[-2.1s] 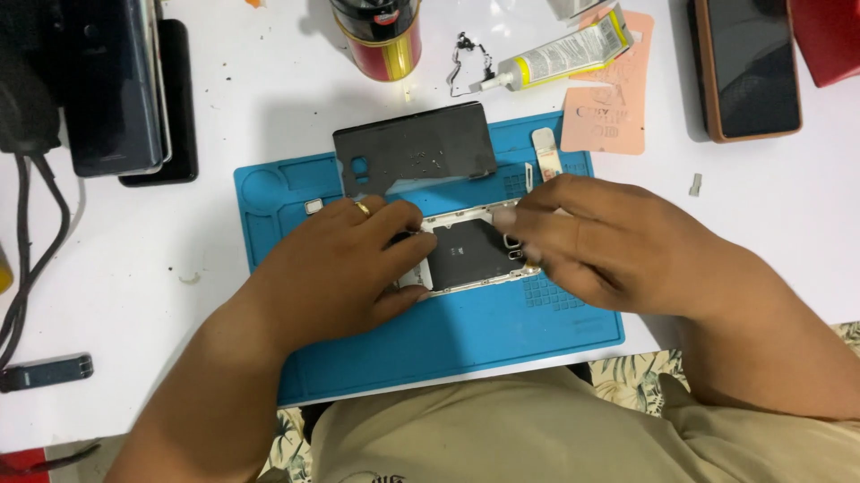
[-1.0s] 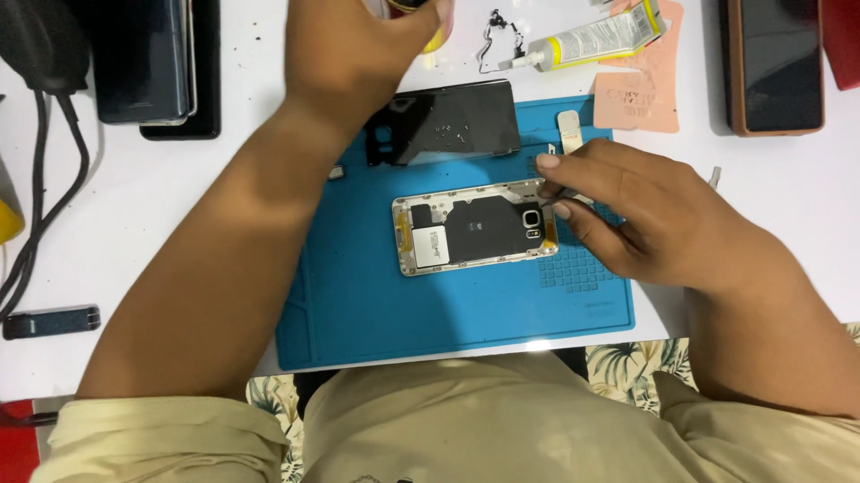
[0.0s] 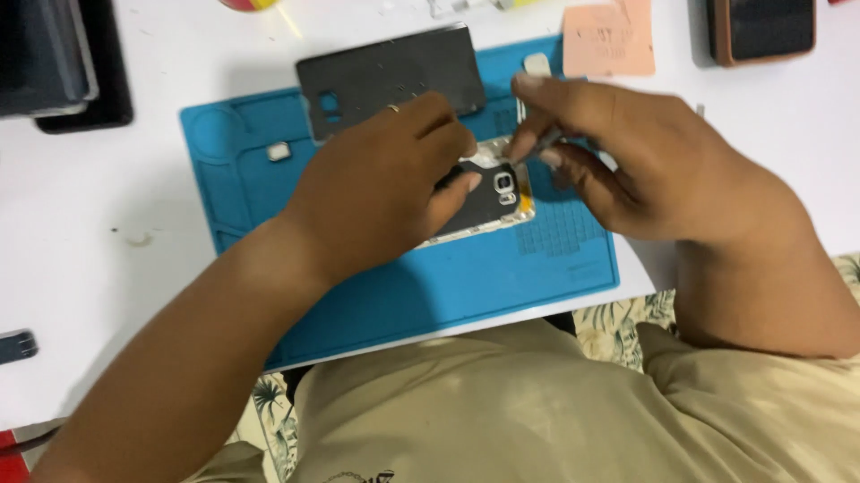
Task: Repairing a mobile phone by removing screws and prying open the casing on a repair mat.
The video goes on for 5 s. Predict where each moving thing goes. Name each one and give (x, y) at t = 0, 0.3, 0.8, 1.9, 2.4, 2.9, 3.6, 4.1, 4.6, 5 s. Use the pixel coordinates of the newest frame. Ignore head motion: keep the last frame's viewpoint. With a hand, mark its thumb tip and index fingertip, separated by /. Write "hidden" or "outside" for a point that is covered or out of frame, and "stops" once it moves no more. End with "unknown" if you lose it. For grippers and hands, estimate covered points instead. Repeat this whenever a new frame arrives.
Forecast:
silver precision screwdriver with red cap: (544, 141) (577, 127) (650, 41) (605, 60) (598, 66) (598, 80) (577, 145) (401, 215) (388, 231) (380, 238)
left hand: (472, 180)/(459, 155) (498, 186)/(496, 159) (501, 161)/(516, 159) (401, 88)/(400, 65) (402, 64)/(385, 76) (424, 98)/(407, 94) (356, 244)/(351, 188) (354, 216)/(350, 182) (355, 212)/(356, 172) (354, 215)/(351, 177)
right hand: (555, 150)/(527, 88) (571, 148)/(588, 36) (673, 19)/outside (617, 48)/outside (597, 75)/(639, 18) (581, 97)/(645, 21) (548, 166)/(531, 149) (414, 234)/(378, 168) (404, 249)/(361, 196) (400, 249)/(362, 209)

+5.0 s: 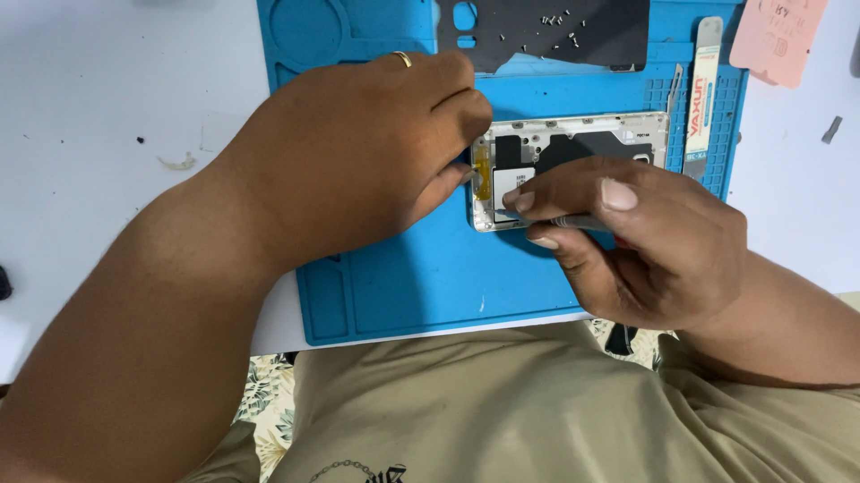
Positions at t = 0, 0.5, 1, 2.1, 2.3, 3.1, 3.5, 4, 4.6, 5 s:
silver precision screwdriver with red cap: (567, 221) (551, 228) hidden hidden (554, 268) (558, 261) hidden hidden hidden (597, 216)
left hand: (455, 173)/(469, 124) (457, 175)/(471, 126) (450, 175)/(465, 128) (455, 181)/(462, 135) (451, 208)/(458, 177) (459, 229)/(464, 202) (464, 227)/(465, 202) (459, 224)/(468, 196) (455, 222)/(469, 192) (451, 226)/(464, 194)
right hand: (552, 232)/(614, 187) (529, 247)/(581, 221) (534, 265)/(522, 259) (557, 273)/(543, 262) (521, 308)/(526, 268) (541, 281)/(512, 285) (537, 294)/(552, 253) (557, 249)/(545, 247) (573, 251)/(569, 233) (580, 220)/(618, 178)

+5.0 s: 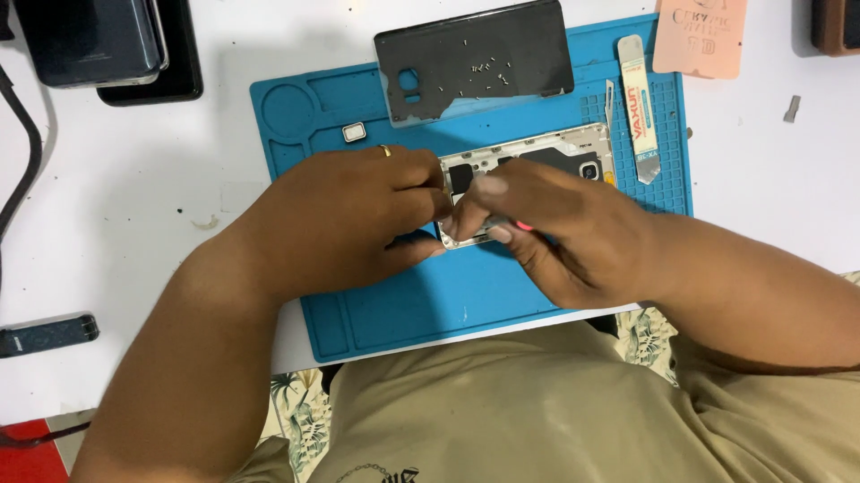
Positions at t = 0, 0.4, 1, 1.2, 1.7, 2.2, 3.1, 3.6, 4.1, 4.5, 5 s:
silver precision screwdriver with red cap: (500, 223) (537, 184) (680, 111) (707, 112) (733, 114) (753, 128) (733, 93) (610, 90) (569, 146) (540, 153) (535, 158)
left hand: (427, 249)/(436, 221) (435, 246)/(438, 239) (409, 224)/(428, 238) (414, 220)/(434, 242) (418, 207)/(429, 229) (408, 216)/(425, 237) (422, 140)/(426, 139) (440, 84)/(443, 74) (459, 108)/(453, 94) (462, 119)/(462, 107) (470, 129)/(475, 121)
right hand: (505, 229)/(487, 191) (528, 207)/(562, 109) (622, 143)/(803, 2) (650, 134)/(839, 12) (684, 126)/(667, 109) (693, 124)/(661, 104) (681, 111)/outside (593, 105)/outside (565, 177)/(571, 96) (543, 178)/(539, 120) (535, 180)/(533, 124)

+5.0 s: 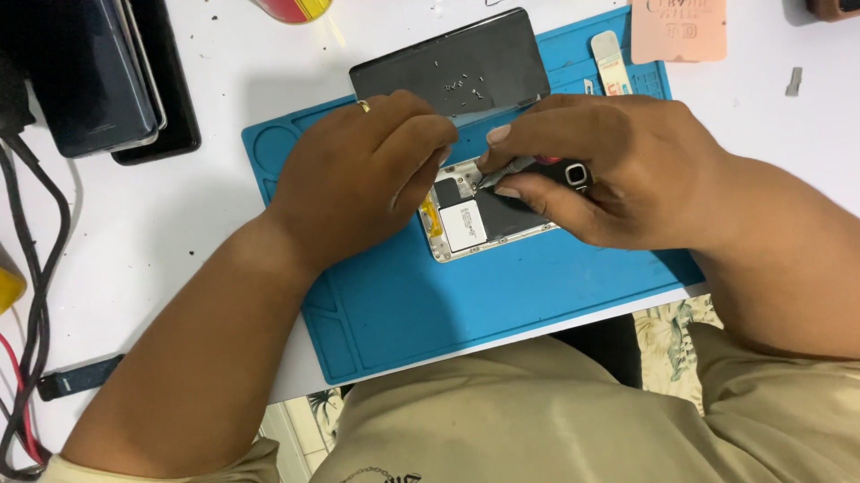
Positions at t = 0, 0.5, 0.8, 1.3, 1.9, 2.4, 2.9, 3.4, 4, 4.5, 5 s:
silver precision screwdriver with red cap: (508, 169) (499, 177) hidden hidden hidden hidden hidden hidden hidden hidden (519, 151)
left hand: (446, 147)/(448, 140) (438, 170)/(451, 169) (442, 181)/(452, 174) (428, 180)/(449, 177) (435, 180)/(448, 178) (438, 183)/(451, 176) (435, 180)/(442, 177) (441, 179)/(447, 181) (434, 180)/(450, 175) (442, 178)/(451, 174) (449, 179)/(453, 175)
right hand: (512, 191)/(501, 137) (504, 192)/(485, 140) (472, 186)/(459, 201) (472, 211)/(442, 202) (487, 192)/(438, 218) (491, 188)/(440, 211) (514, 191)/(452, 188) (484, 214)/(452, 215) (506, 217)/(460, 191) (507, 184)/(468, 179) (520, 169)/(503, 80)

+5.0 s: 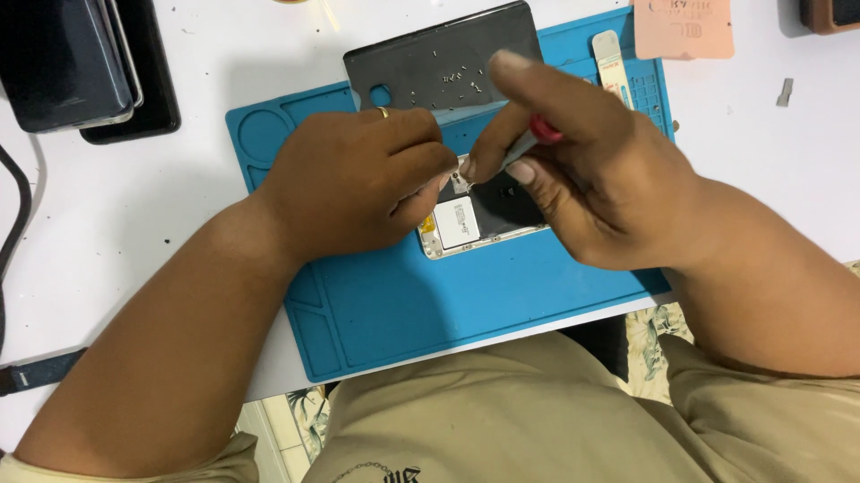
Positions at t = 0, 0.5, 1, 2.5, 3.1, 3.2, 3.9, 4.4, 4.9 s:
silver precision screwdriver with red cap: (519, 148) (596, 60) (605, 61) (616, 53) (597, 56) (588, 58) (462, 183) (451, 212) (424, 227)
left hand: (442, 174)/(447, 169) (443, 187)/(447, 191) (453, 180)/(468, 205) (407, 85)/(419, 87) (417, 84)/(417, 79) (402, 110)/(404, 103) (399, 186)/(385, 191) (394, 193)/(374, 206) (398, 201)/(395, 204)
right hand: (518, 166)/(508, 71) (607, 61)/outside (632, 54)/outside (634, 43)/outside (613, 52)/outside (592, 54)/outside (463, 207)/(458, 125) (455, 229)/(444, 176) (443, 237)/(433, 213)

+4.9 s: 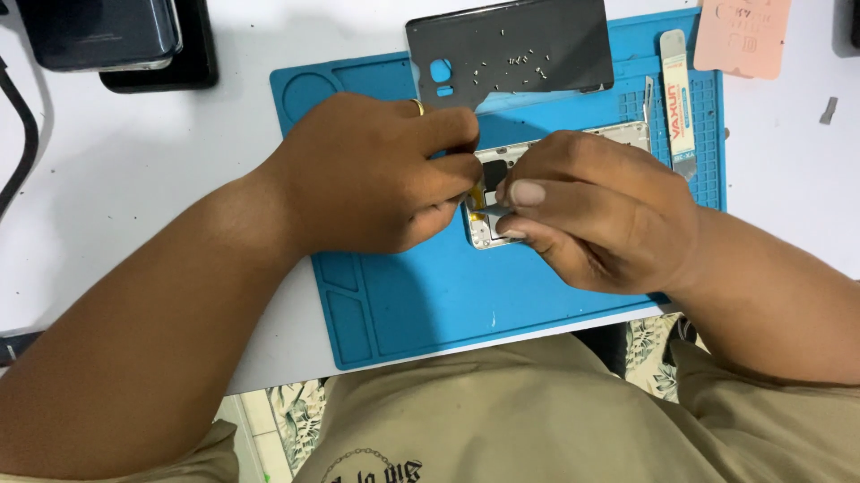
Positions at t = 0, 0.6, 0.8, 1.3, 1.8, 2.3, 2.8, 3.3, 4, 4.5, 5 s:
silver precision screwdriver with red cap: (500, 211) (518, 230) (524, 214) (513, 224) (512, 228) (508, 234) (515, 233) (523, 232) (522, 234) (522, 236) (600, 150)
left hand: (445, 183)/(445, 186) (457, 186)/(451, 180) (450, 187)/(447, 182) (456, 186)/(445, 182) (454, 194)/(457, 179) (451, 186)/(448, 181) (461, 185)/(449, 179) (455, 189)/(448, 180) (451, 185)/(452, 179) (447, 187)/(448, 183) (460, 204)/(455, 204)
right hand: (514, 223)/(520, 196) (495, 240)/(493, 246) (508, 225)/(487, 229) (488, 246)/(489, 247) (508, 245)/(480, 257) (491, 253)/(475, 254) (528, 217)/(492, 225) (507, 252)/(491, 250) (520, 266)/(494, 240) (525, 264)/(498, 249) (582, 176)/(627, 68)

